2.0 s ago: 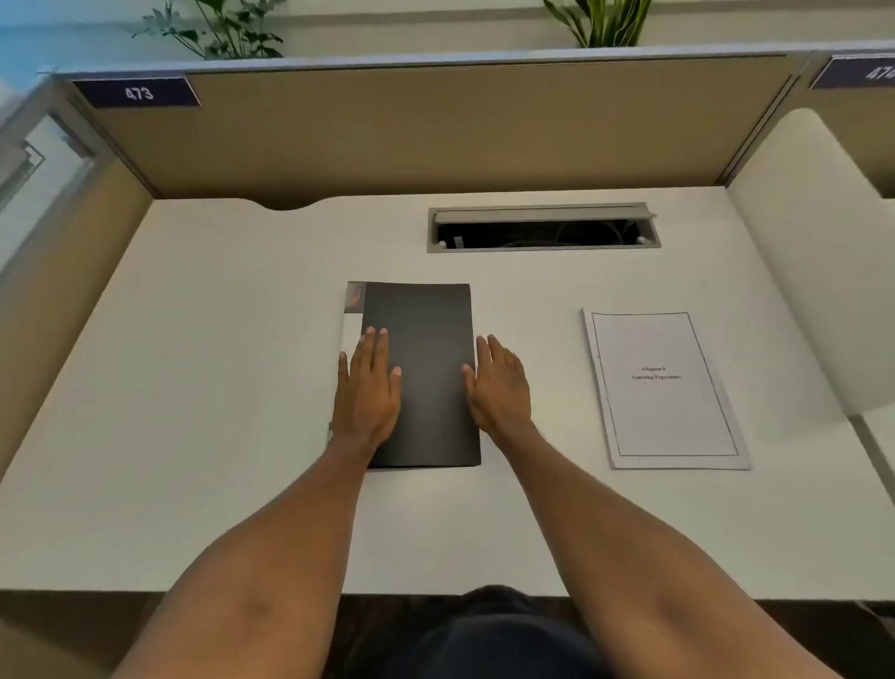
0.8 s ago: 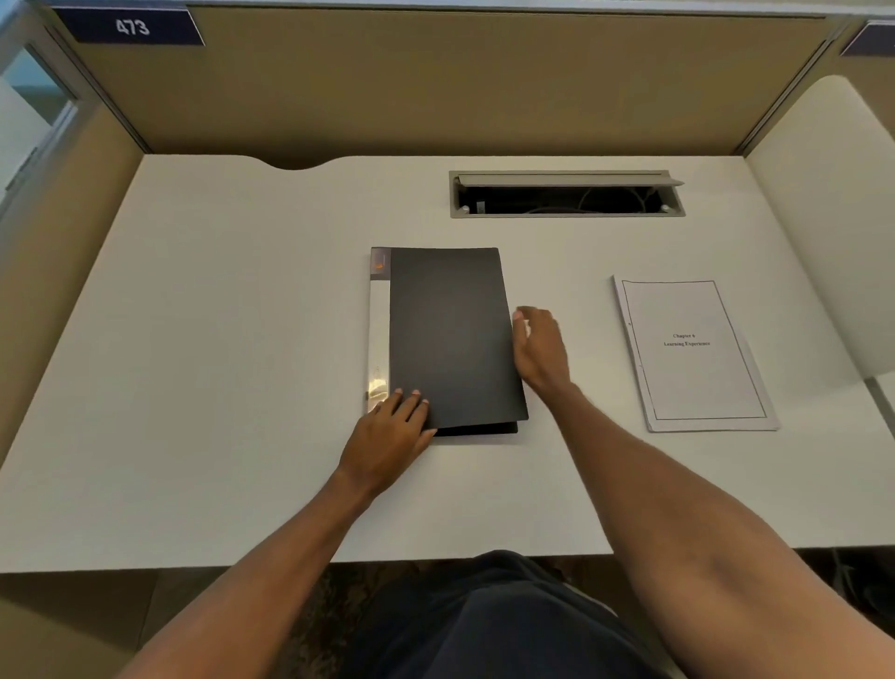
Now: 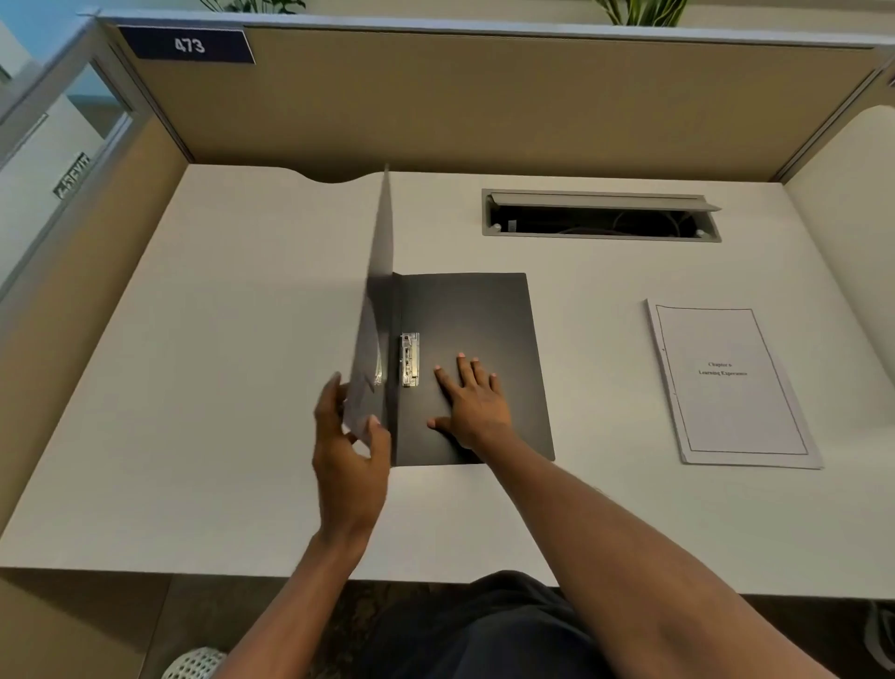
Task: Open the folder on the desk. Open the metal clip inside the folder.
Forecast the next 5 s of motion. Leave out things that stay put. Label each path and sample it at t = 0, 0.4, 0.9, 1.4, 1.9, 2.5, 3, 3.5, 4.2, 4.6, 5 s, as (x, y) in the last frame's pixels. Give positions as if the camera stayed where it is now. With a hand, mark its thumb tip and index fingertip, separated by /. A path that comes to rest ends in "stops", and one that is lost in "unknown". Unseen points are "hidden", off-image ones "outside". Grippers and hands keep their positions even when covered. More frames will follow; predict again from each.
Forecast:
black folder: (441, 364) (398, 361) (389, 366) stops
left hand: (376, 419)/(334, 372) (287, 392)/(241, 343) (286, 409)/(238, 400) (390, 390)/(362, 359) (428, 395)/(379, 363) (417, 398)/(384, 369) (429, 401)/(385, 369) (429, 404)/(384, 368) (429, 402)/(381, 361) (429, 401)/(377, 360) (437, 394)/(400, 360)
right hand: (429, 418)/(441, 362) (429, 418)/(439, 361) (430, 417)/(441, 362) (427, 418)/(440, 365) (417, 374)/(436, 347) (402, 371)/(439, 338) (404, 353)/(426, 334) (406, 315)/(400, 317) (414, 308)/(410, 310) (438, 319)/(441, 308) (496, 351)/(502, 333)

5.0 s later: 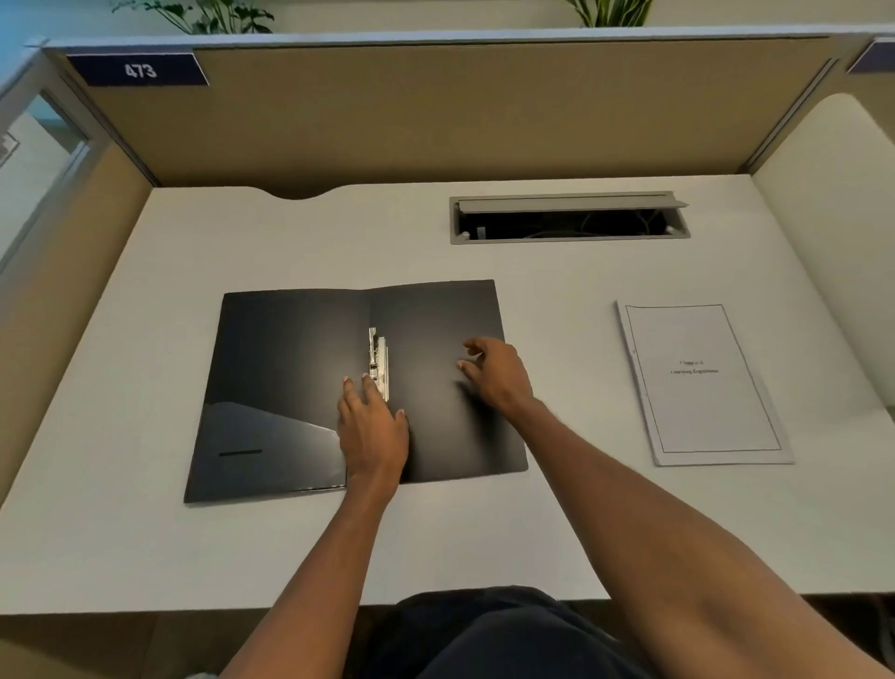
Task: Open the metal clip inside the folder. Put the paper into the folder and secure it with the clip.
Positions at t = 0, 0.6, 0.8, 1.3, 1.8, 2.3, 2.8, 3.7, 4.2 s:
white printed paper stack: (701, 379) (701, 379) (701, 379) (697, 381) (695, 382) (680, 374) (581, 364) (450, 372) (441, 374)
left hand: (404, 411)/(366, 378) (609, 401)/(586, 383) (641, 394)/(614, 375) (669, 386)/(641, 383) (646, 394)/(651, 388) (626, 388)/(617, 381) (520, 380)/(518, 372) (371, 411)/(347, 351) (375, 415)/(355, 356)
right hand: (461, 363)/(468, 344) (684, 369)/(690, 353) (743, 377)/(760, 367) (730, 395)/(763, 391) (727, 395)/(766, 388) (745, 376)/(765, 374) (650, 367)/(651, 378) (507, 370)/(504, 369) (495, 372)/(492, 378)

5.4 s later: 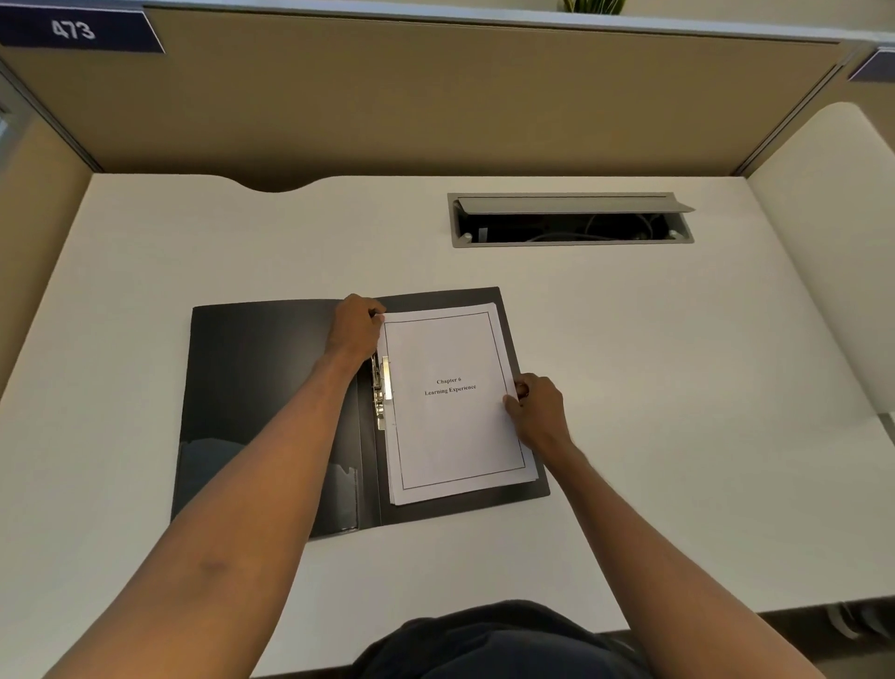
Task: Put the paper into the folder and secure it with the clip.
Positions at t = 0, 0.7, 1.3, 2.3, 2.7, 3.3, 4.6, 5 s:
left hand: (374, 316)/(379, 312) (410, 308)/(417, 299) (410, 310)/(420, 303) (369, 300)/(369, 309) (375, 307)/(380, 303) (371, 319)/(376, 308) (370, 342)/(368, 354) (379, 353)/(377, 355)
right hand: (510, 398)/(516, 393) (468, 511)/(457, 511) (477, 503)/(471, 497) (528, 425)/(539, 403) (520, 429)/(521, 410) (510, 434)/(525, 403) (499, 444)/(519, 410) (497, 443)/(519, 410)

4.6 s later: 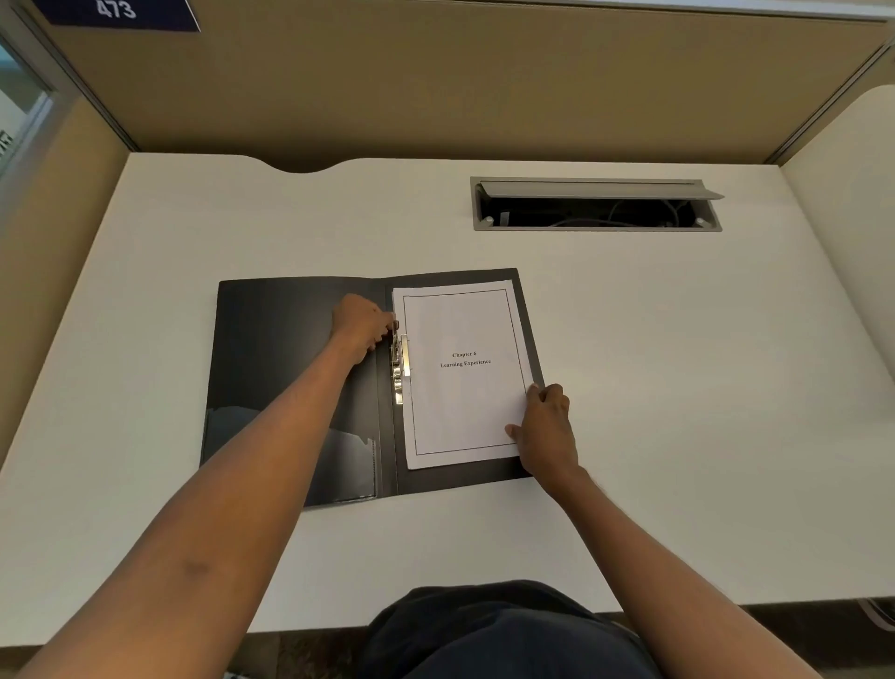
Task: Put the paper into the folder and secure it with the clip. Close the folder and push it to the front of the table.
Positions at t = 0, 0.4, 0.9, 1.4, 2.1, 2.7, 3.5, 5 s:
black folder: (380, 384) (380, 384) (380, 384) (380, 384) (380, 384) (380, 384) (410, 377) (532, 375)
metal lever clip: (400, 365) (400, 373) (400, 379) (398, 382) (397, 389) (412, 403) (412, 403) hidden
white printed paper stack: (466, 371) (466, 380) (467, 385) (465, 386) (466, 388) (482, 402) (482, 402) hidden
left hand: (390, 320)/(388, 331) (399, 330)/(397, 332) (400, 383)/(398, 382) (399, 394)/(382, 399) (398, 395)/(383, 398) (325, 381)/(325, 381) (247, 355)/(249, 370) (538, 406)/(522, 354)
right hand: (514, 424)/(535, 392) (512, 423)/(535, 391) (512, 424)/(534, 394) (512, 423)/(535, 391) (513, 426)/(536, 396) (497, 413)/(519, 378) (493, 421)/(513, 379) (611, 385)/(610, 357)

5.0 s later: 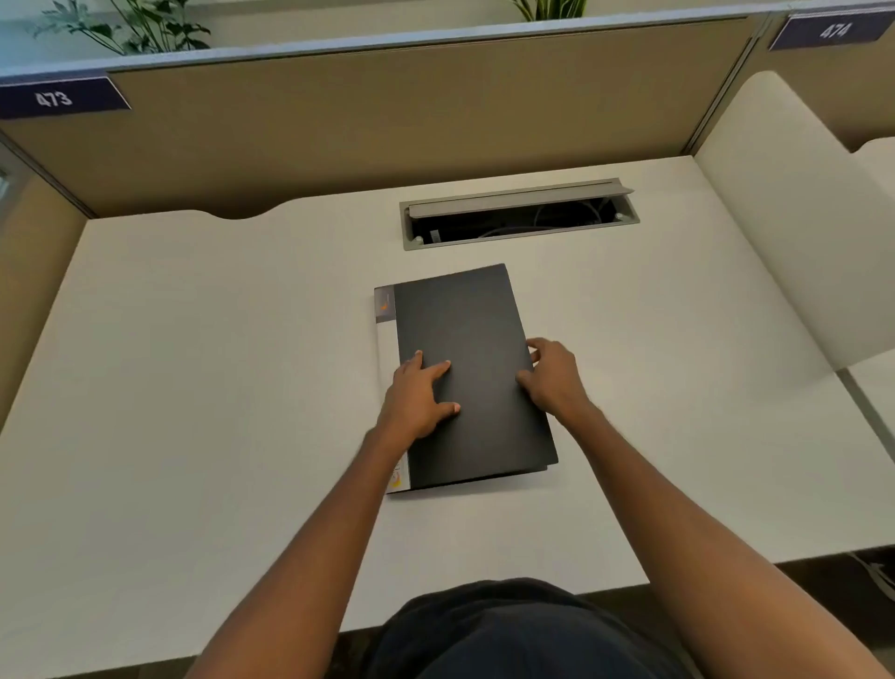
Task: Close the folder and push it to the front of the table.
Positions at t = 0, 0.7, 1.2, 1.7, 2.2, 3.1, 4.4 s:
black folder: (461, 378) (455, 381) (454, 384) (454, 384) (459, 390) (400, 387) (329, 273)
left hand: (459, 406)/(444, 359) (454, 404)/(434, 363) (406, 391)/(375, 381) (393, 393)/(382, 380) (394, 403)/(388, 393) (339, 396)/(334, 389) (279, 279)/(266, 281)
right hand: (524, 377)/(525, 351) (482, 417)/(502, 373) (482, 416)/(502, 370) (483, 416)/(501, 372) (497, 397)/(523, 364) (436, 388)/(468, 350) (361, 274)/(383, 255)

